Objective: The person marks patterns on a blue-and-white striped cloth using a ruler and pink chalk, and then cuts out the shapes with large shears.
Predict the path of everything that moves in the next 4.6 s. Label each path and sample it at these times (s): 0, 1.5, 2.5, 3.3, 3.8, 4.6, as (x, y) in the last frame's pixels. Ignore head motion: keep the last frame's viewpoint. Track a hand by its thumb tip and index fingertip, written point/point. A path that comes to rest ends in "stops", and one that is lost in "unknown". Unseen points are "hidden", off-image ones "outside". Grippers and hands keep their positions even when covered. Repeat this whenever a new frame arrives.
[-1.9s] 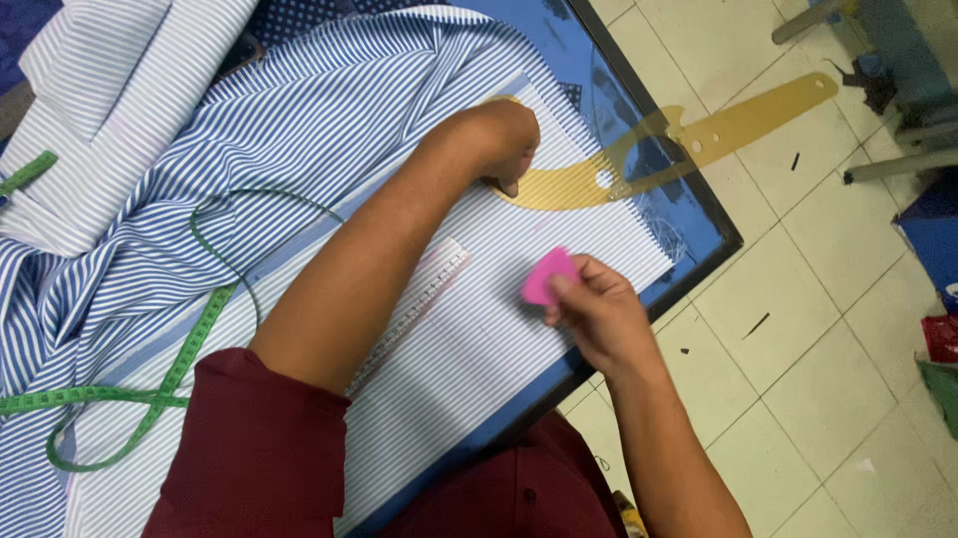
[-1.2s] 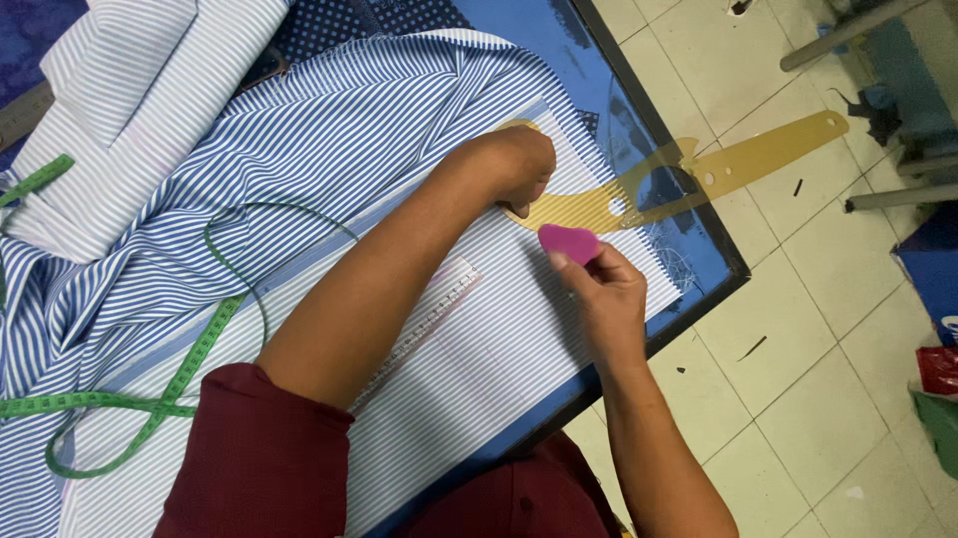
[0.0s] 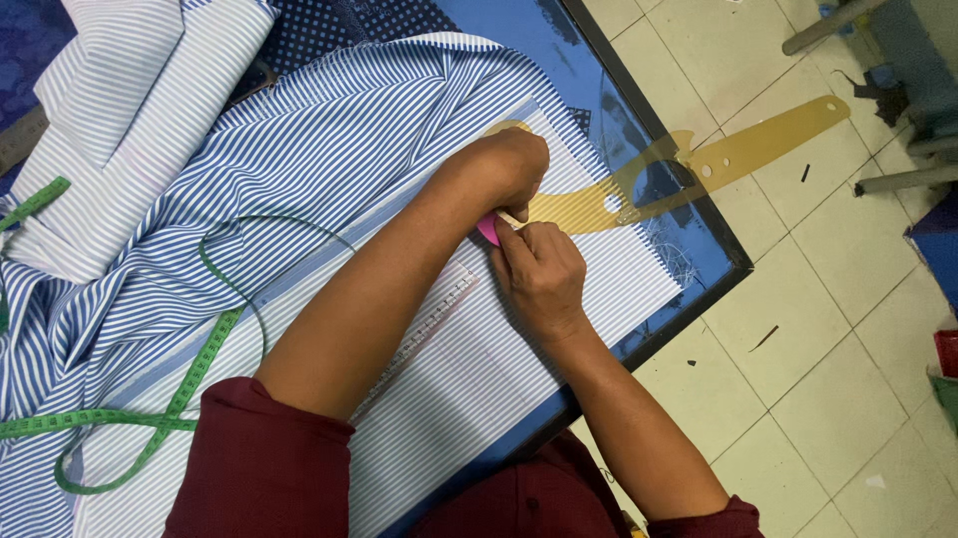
pink triangular tailor's chalk: (489, 229) (563, 247) (582, 248) (494, 230) (560, 245) (508, 368)
left hand: (517, 214)/(519, 196) (541, 224)/(528, 188) (546, 220)/(531, 186) (522, 213)/(519, 199) (536, 217)/(528, 186) (535, 225)/(538, 181)
right hand: (499, 237)/(498, 229) (588, 247)/(572, 243) (606, 243)/(588, 239) (499, 237)/(501, 229) (584, 240)/(574, 240) (513, 376)/(526, 347)

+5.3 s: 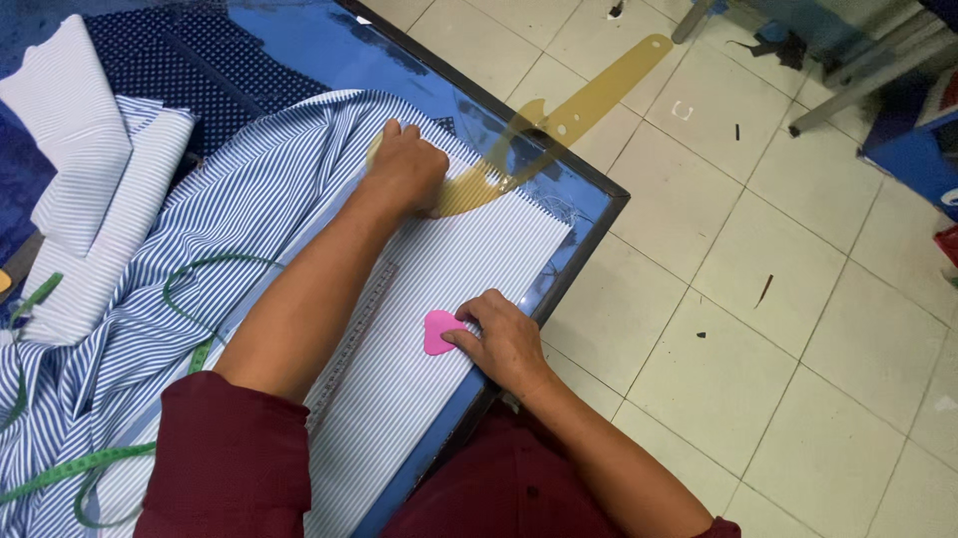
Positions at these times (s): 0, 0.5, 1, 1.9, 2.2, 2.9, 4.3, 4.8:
yellow French curve ruler: (524, 149) (517, 64) (391, 93) (360, 258) (357, 252) stops
left hand: (435, 205)/(431, 177) (471, 197)/(452, 176) (441, 191)/(398, 147) (407, 286)/(407, 283) (482, 261)/(472, 230) (503, 252)/(482, 226) (505, 264)/(474, 230) (504, 266)/(475, 232)
right hand: (446, 337)/(461, 318) (438, 287)/(452, 240) (502, 242)/(493, 237) (549, 272)/(558, 285) (547, 273)/(559, 288) (547, 275)/(560, 290) (543, 261)/(556, 279) (545, 261)/(558, 279)

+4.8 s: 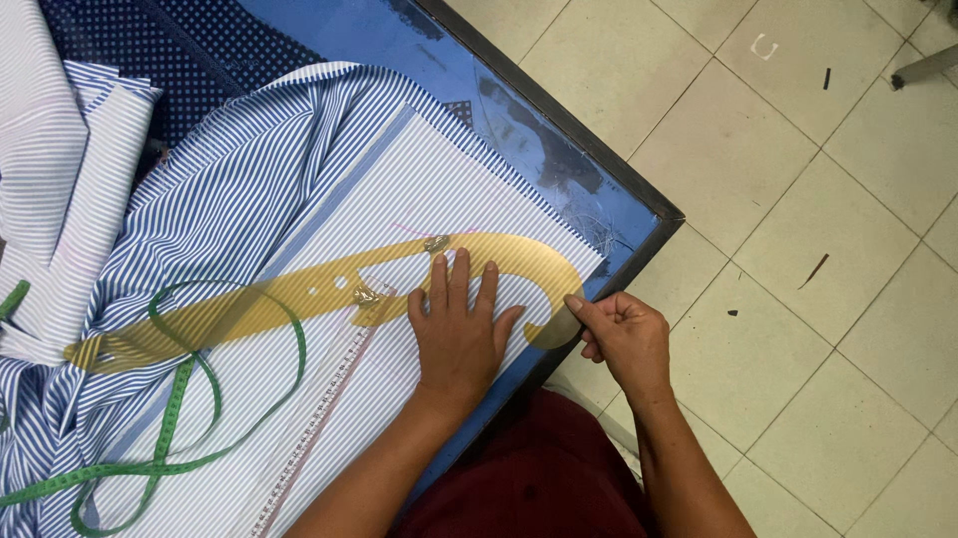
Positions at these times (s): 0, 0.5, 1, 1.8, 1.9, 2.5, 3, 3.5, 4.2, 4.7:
pink triangular tailor's chalk: hidden hidden hidden (458, 379) (501, 356) (547, 326) (550, 322) (563, 276) (531, 235) (529, 310)
left hand: (521, 306)/(490, 266) (519, 304)/(491, 265) (511, 301)/(497, 265) (467, 281)/(481, 260) (481, 287)/(485, 258) (497, 293)/(482, 258) (501, 297)/(480, 259) (510, 282)/(479, 254) (519, 296)/(489, 254) (507, 300)/(490, 256)
right hand: (571, 300)/(584, 320) (571, 303)/(586, 323) (567, 308)/(584, 327) (440, 394)/(456, 366) (483, 360)/(495, 352) (537, 322)/(551, 324) (539, 319)/(550, 321) (537, 276)/(555, 273) (528, 244)/(540, 230) (526, 312)/(536, 312)

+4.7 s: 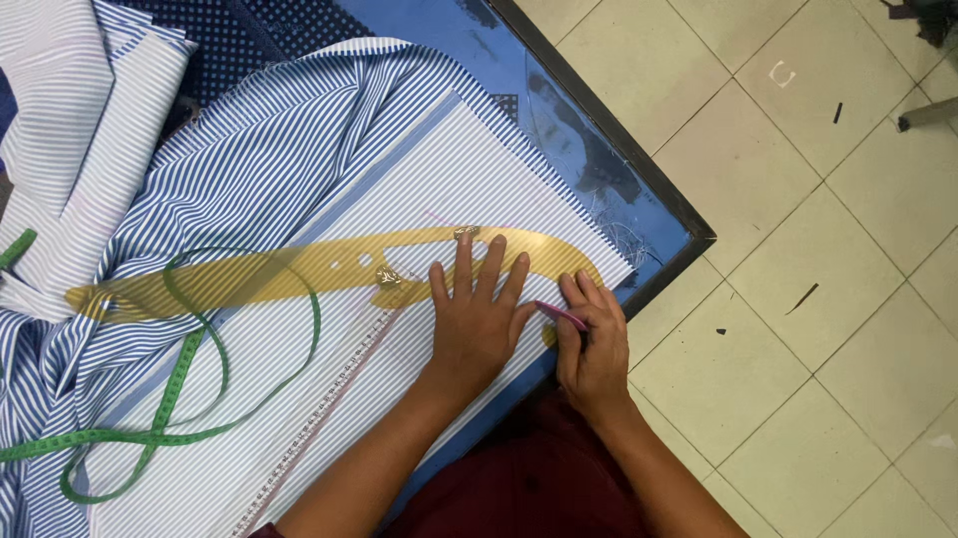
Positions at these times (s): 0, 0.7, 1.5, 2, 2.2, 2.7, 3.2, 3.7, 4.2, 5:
pink triangular tailor's chalk: (560, 314) (565, 314) (562, 305) (559, 305) (556, 306) (558, 305) (558, 305) (558, 303) (558, 304) (601, 244)
yellow French curve ruler: (368, 259) (370, 261) (369, 273) (370, 277) stops
left hand: (535, 301)/(524, 255) (537, 301)/(525, 256) (536, 300)/(518, 254) (533, 299)/(518, 255) (533, 299)/(517, 255) (532, 297)/(518, 255) (532, 296)/(518, 256) (530, 292)/(517, 254) (528, 291)/(519, 254) (566, 303)/(556, 256)
right hand: (557, 315)/(566, 316) (559, 316)/(568, 315) (555, 307)/(563, 306) (552, 306)/(563, 304) (550, 307)/(561, 305) (553, 308)/(560, 304) (553, 308)/(560, 304) (554, 304)/(560, 304) (554, 305)/(562, 304) (603, 254)/(616, 227)

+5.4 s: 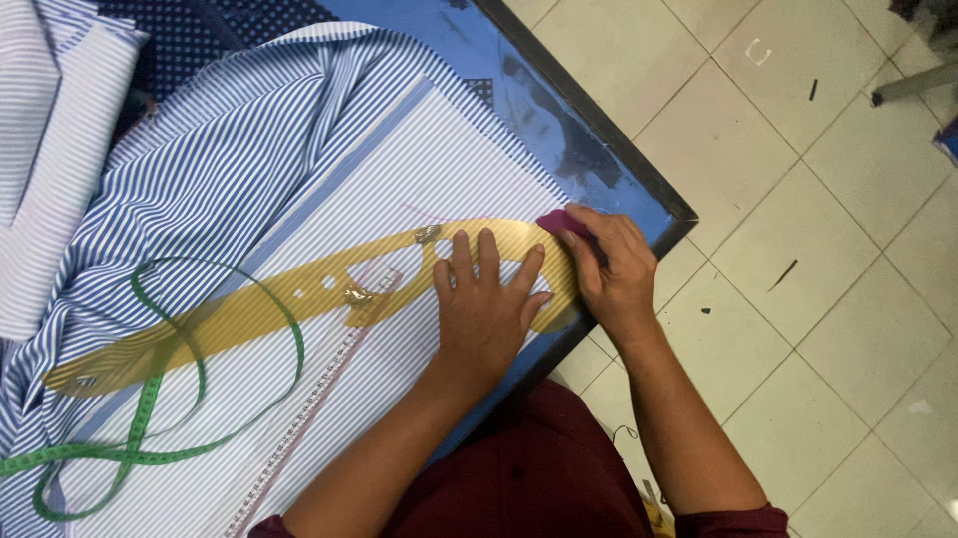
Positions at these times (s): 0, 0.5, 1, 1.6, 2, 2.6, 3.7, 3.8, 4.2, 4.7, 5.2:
pink triangular tailor's chalk: (560, 223) (485, 208) (486, 210) (565, 225) (588, 248) (553, 222) (538, 210) (564, 222) (584, 333) (590, 355) (586, 358)
yellow French curve ruler: (337, 279) (332, 277) (333, 276) (333, 277) (334, 278) (332, 277) (334, 274) (335, 274) (341, 275) (344, 298) (330, 317)
left hand: (547, 292)/(535, 245) (547, 293)/(526, 257) (547, 292)/(526, 259) (546, 291)/(534, 245) (544, 291)/(534, 244) (545, 288)/(533, 243) (545, 289)/(533, 247) (544, 288)/(534, 244) (543, 292)/(536, 247) (475, 314)/(462, 278) (339, 318)/(303, 293)
right hand: (562, 229)/(565, 206) (496, 207)/(475, 199) (497, 211)/(473, 203) (565, 232)/(553, 212) (589, 255)/(600, 230) (558, 227)/(565, 214) (529, 215)/(525, 199) (555, 228)/(559, 212) (582, 340)/(581, 339) (595, 361)/(586, 346) (590, 359)/(577, 343)

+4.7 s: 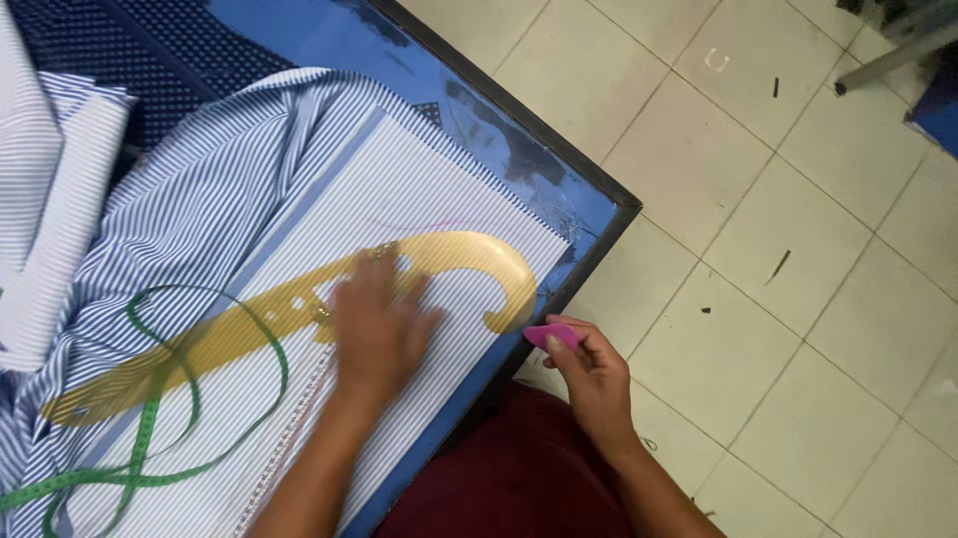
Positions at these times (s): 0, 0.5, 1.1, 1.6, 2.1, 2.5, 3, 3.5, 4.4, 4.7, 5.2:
pink triangular tailor's chalk: (549, 336) (545, 339) (431, 436) (387, 420) (441, 289) (442, 298) (308, 408) (474, 335) (358, 143) (397, 209) (389, 27)
yellow French curve ruler: (307, 297) (299, 320) (90, 307) (43, 366) stops
clear straight ruler: (289, 430) (289, 430) (289, 430) (289, 430) (240, 513) (240, 521) (270, 535) (395, 525) (417, 255) (493, 232) (447, 397)
left hand: (439, 310)/(423, 277) (312, 325)/(277, 305) (65, 334)/(48, 321) (260, 423)/(254, 401) (318, 411)/(309, 405) (295, 425)/(266, 421) (314, 456)/(316, 451) outside (461, 266)/(435, 277) (497, 213)/(450, 230) (467, 425)/(450, 412)
right hand: (553, 340)/(545, 329) (548, 338)/(536, 326) (429, 437)/(430, 437) (386, 425)/(391, 426) (440, 289)/(440, 287) (435, 300)/(442, 300) (302, 422)/(310, 402) (475, 333)/(464, 337) (365, 152)/(372, 146) (396, 210)/(389, 207) (395, 23)/(396, 46)

